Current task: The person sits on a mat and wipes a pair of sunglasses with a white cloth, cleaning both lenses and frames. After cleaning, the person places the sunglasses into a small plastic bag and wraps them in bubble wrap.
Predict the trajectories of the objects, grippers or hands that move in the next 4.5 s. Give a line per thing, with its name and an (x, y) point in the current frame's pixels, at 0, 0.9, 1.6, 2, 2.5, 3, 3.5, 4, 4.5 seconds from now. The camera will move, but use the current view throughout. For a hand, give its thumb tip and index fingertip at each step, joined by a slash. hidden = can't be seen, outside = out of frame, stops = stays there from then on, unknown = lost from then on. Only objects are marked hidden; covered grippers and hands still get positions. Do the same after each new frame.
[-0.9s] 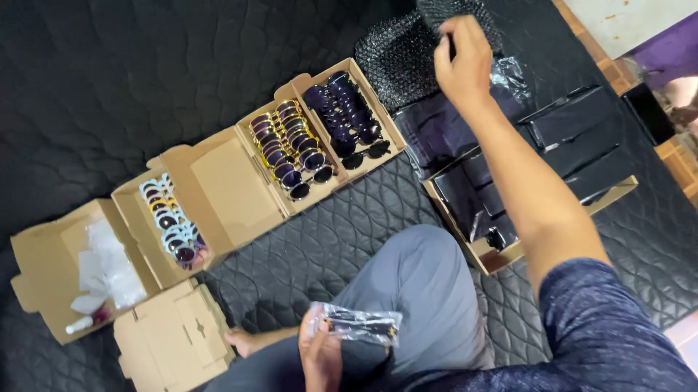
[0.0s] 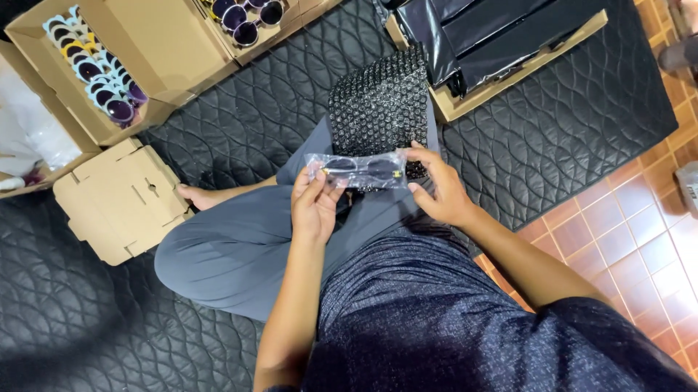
sunglasses in clear plastic bag: (358, 170) (382, 175) (378, 176) (380, 176) (382, 174) (385, 161) hidden hidden hidden
left hand: (321, 173)/(320, 165) (346, 181)/(341, 172) (360, 203)/(343, 172) (348, 199)/(344, 172) (344, 184)/(353, 178) (347, 160)/(346, 161) (368, 181)/(353, 155) (353, 177)/(354, 162) (353, 172)/(348, 172)
right hand: (409, 183)/(405, 154) (417, 174)/(421, 156) (414, 183)/(411, 175) (414, 184)/(414, 177) (423, 172)/(417, 169) (429, 162)/(421, 163) (422, 176)/(421, 159) (424, 175)/(423, 161) (422, 164)/(423, 153)

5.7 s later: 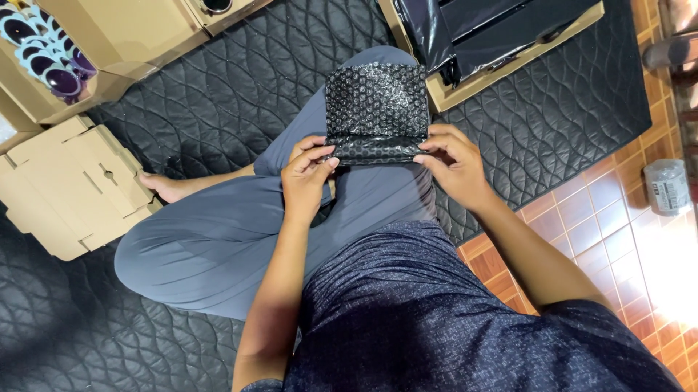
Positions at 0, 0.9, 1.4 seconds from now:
black bubble wrap sheet: (376, 115) (376, 131) (374, 135)

